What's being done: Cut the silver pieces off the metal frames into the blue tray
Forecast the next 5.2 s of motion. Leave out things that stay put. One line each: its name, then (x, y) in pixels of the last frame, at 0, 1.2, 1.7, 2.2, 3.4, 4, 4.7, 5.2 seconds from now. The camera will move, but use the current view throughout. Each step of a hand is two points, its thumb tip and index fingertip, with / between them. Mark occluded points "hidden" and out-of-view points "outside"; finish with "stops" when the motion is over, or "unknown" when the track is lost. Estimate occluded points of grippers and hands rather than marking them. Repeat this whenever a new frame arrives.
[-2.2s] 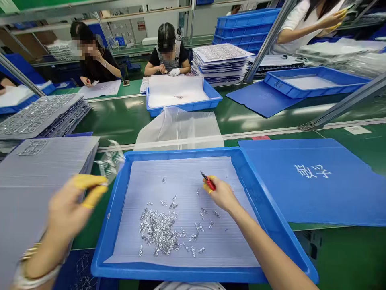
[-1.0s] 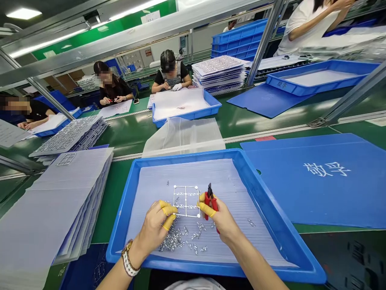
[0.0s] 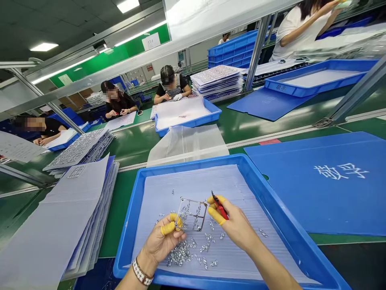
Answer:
silver metal grid frame: (192, 214) (187, 216) (188, 218) (187, 215) (178, 220) (177, 218) stops
red-handled cutting pliers: (220, 208) (215, 213) (214, 215) (213, 213) (189, 224) (189, 225) (189, 226) (190, 228)
left hand: (175, 223)/(177, 221) (170, 210)/(173, 211) (174, 211)/(177, 209) (196, 230)/(179, 196) (174, 233)/(181, 201) (177, 238)/(179, 199) (179, 240)/(179, 199) (180, 239)/(179, 200)
right hand: (208, 207)/(208, 204) (203, 216)/(205, 215) (200, 217)/(202, 216) (197, 213)/(201, 210) (193, 227)/(188, 215) (193, 226)/(191, 220) (194, 229)/(194, 228) (195, 230)/(195, 229)

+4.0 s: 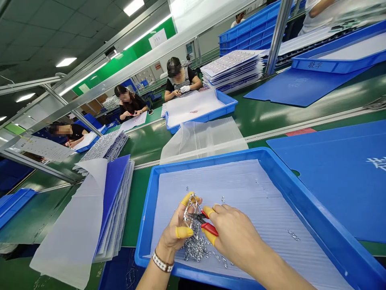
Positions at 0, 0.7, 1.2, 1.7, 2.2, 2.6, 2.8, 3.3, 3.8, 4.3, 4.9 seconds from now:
silver metal grid frame: (192, 214) (193, 214) (195, 215) (190, 212) (195, 213) (192, 214) (193, 215) (182, 213) (187, 213) (248, 191) (265, 195)
red-handled cutting pliers: (204, 222) (205, 224) (207, 225) (215, 221) (219, 259) (217, 261) (214, 267) (223, 238) (223, 229) (319, 263) (367, 284)
left hand: (193, 234)/(194, 196) (195, 237)/(193, 195) (196, 235)/(193, 197) (181, 215)/(191, 195) (200, 236)/(191, 197) (199, 239)/(189, 199) (199, 239)/(189, 200) (174, 224)/(181, 196) (178, 214)/(187, 196) (256, 200)/(250, 182) (273, 210)/(267, 199)
right hand: (209, 224)/(207, 218) (210, 226)/(210, 225) (212, 228)/(212, 227) (217, 224)/(207, 217) (218, 253)/(203, 241) (215, 254)/(202, 244) (213, 258)/(198, 249) (217, 235)/(209, 222) (220, 226)/(213, 217) (304, 253)/(295, 235) (348, 272)/(334, 248)

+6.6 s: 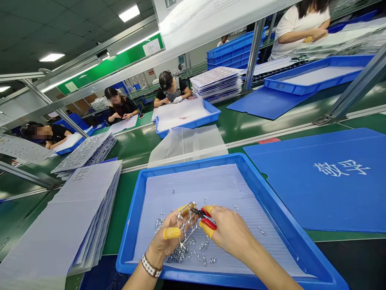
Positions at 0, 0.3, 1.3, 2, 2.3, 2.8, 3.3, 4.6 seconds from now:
silver metal grid frame: (188, 223) (188, 224) (196, 219) (198, 223) (197, 221) (183, 216) (172, 210) (175, 213)
red-handled cutting pliers: (204, 217) (204, 217) (223, 220) (221, 224) (218, 223) (213, 217) (200, 228) (192, 226)
left hand: (175, 221)/(187, 207) (175, 218)/(187, 207) (200, 239)/(190, 201) (204, 244)/(197, 208) (202, 243)/(195, 208) (178, 221)/(183, 201) (161, 213)/(174, 197) (169, 217)/(177, 199)
right hand: (205, 220)/(205, 218) (205, 221)/(207, 223) (212, 220)/(210, 216) (211, 226)/(209, 223) (208, 224)/(206, 221) (206, 219)/(202, 210) (202, 230)/(198, 217) (194, 230)/(188, 220)

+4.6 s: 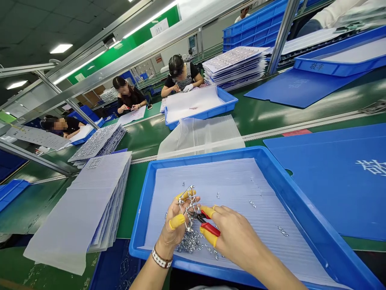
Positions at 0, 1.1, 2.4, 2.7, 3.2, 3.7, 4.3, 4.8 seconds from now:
silver metal grid frame: (188, 208) (192, 211) (189, 208) (190, 209) (192, 210) (189, 207) (198, 212) (209, 233)
red-handled cutting pliers: (205, 222) (207, 223) (211, 214) (211, 214) (211, 215) (215, 214) (225, 206) (212, 211)
left hand: (181, 212)/(189, 193) (186, 223)/(189, 195) (181, 211)/(188, 193) (181, 217)/(188, 194) (186, 217)/(192, 194) (181, 212)/(186, 190) (194, 226)/(172, 188) (197, 228)/(222, 219)
right hand: (207, 225)/(200, 215) (212, 227)/(211, 227) (214, 217)/(213, 215) (214, 217)/(214, 216) (214, 218)/(214, 217) (217, 218)/(217, 217) (210, 209)/(216, 208) (224, 215)/(214, 216)

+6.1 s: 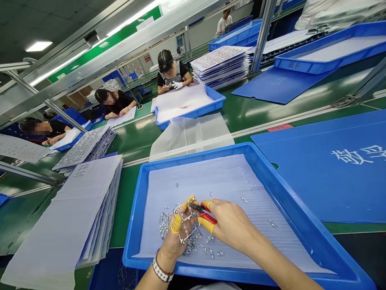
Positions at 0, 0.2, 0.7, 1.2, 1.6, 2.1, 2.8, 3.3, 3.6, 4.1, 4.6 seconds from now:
silver metal grid frame: (188, 220) (188, 219) (187, 218) (188, 218) (188, 218) (188, 217) (185, 217) (183, 213) (184, 213) (185, 215) (179, 208)
red-handled cutting pliers: (204, 212) (204, 211) (206, 213) (199, 218) (200, 220) (201, 222) (203, 220) (198, 227) (197, 225) (197, 225) (206, 234)
left hand: (179, 210)/(194, 198) (182, 213)/(193, 198) (176, 212)/(191, 199) (176, 213)/(192, 203) (179, 218)/(190, 200) (181, 222)/(189, 197) (172, 212)/(189, 198) (166, 206)/(188, 196) (168, 206)/(188, 196) (171, 210)/(186, 197) (161, 197)/(183, 192)
right hand: (203, 216)/(205, 214) (204, 215)/(207, 216) (205, 217)/(210, 218) (199, 221)/(201, 219) (201, 223)/(201, 222) (202, 225)/(198, 220) (205, 225)/(208, 227) (200, 231)/(201, 226) (200, 230)/(201, 226) (201, 229)/(203, 229) (210, 235)/(210, 235)

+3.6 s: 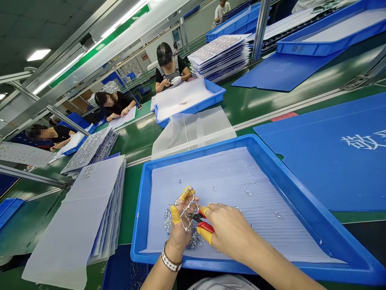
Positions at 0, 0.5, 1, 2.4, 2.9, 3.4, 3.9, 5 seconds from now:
silver metal grid frame: (187, 209) (188, 210) (181, 204) outside hidden hidden hidden hidden
red-handled cutting pliers: (201, 220) (201, 220) (210, 228) (241, 218) (234, 214) (225, 224) (225, 224) (221, 225)
left hand: (170, 203)/(190, 192) (173, 206)/(189, 193) (163, 194)/(185, 188) outside (98, 285)/(92, 280) (174, 218)/(176, 218) (172, 217)/(175, 220) (172, 217)/(173, 218)
right hand: (204, 224)/(205, 221) (205, 224)/(207, 224) (214, 229)/(214, 229) (235, 222)/(231, 207) (224, 218)/(227, 205) (220, 228)/(215, 214) (221, 230)/(215, 213) (219, 232)/(212, 215)

